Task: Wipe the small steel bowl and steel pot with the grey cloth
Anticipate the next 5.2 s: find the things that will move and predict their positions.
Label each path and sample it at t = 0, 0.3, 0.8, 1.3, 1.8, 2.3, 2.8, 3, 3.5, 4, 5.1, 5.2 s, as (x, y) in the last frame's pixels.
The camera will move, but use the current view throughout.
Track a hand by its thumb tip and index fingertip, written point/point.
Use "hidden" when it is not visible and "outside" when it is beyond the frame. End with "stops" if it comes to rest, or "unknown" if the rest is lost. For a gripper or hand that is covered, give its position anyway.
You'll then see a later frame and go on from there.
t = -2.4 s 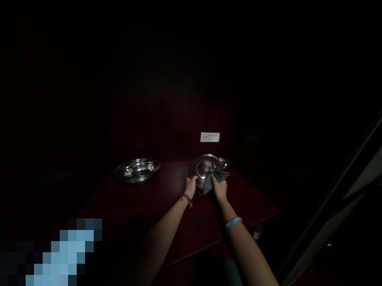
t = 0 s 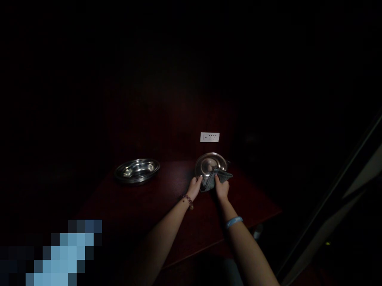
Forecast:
left hand: (204, 175)/(204, 179) (200, 173)/(201, 171) (207, 180)/(206, 179) (202, 175)/(200, 172) (208, 179)/(204, 172) (205, 177)/(203, 174) (203, 174)/(201, 173) (208, 179)/(206, 177) (203, 175)/(202, 178) (206, 178)/(202, 174) (205, 176)/(202, 172) (207, 179)/(206, 176)

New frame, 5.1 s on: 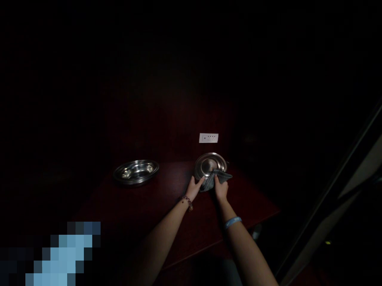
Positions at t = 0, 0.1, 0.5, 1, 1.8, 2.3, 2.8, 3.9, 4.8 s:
left hand: (204, 177)/(201, 173) (206, 180)/(205, 176) (203, 176)/(203, 178) (205, 177)/(202, 175) (197, 172)/(199, 175) (205, 179)/(203, 180) (197, 173)/(197, 177) (202, 176)/(200, 179) (205, 180)/(202, 179)

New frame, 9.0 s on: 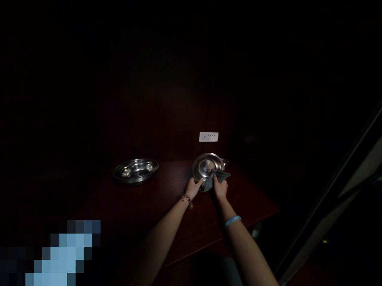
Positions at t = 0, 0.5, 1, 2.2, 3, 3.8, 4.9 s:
left hand: (205, 179)/(202, 179) (203, 179)/(201, 178) (196, 172)/(196, 176) (204, 179)/(201, 178) (197, 172)/(197, 175) (205, 179)/(202, 179) (203, 177)/(199, 174)

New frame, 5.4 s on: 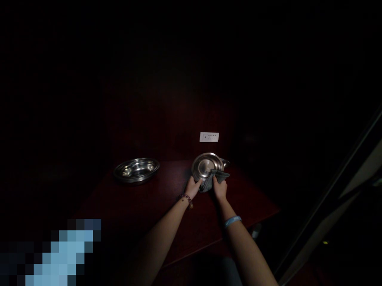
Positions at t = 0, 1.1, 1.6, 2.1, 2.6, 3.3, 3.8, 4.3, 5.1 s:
left hand: (204, 179)/(200, 175) (198, 172)/(195, 171) (204, 178)/(203, 179) (201, 176)/(198, 169) (198, 171)/(196, 167) (201, 178)/(196, 167) (200, 175)/(199, 169) (204, 179)/(199, 169) (203, 178)/(199, 170)

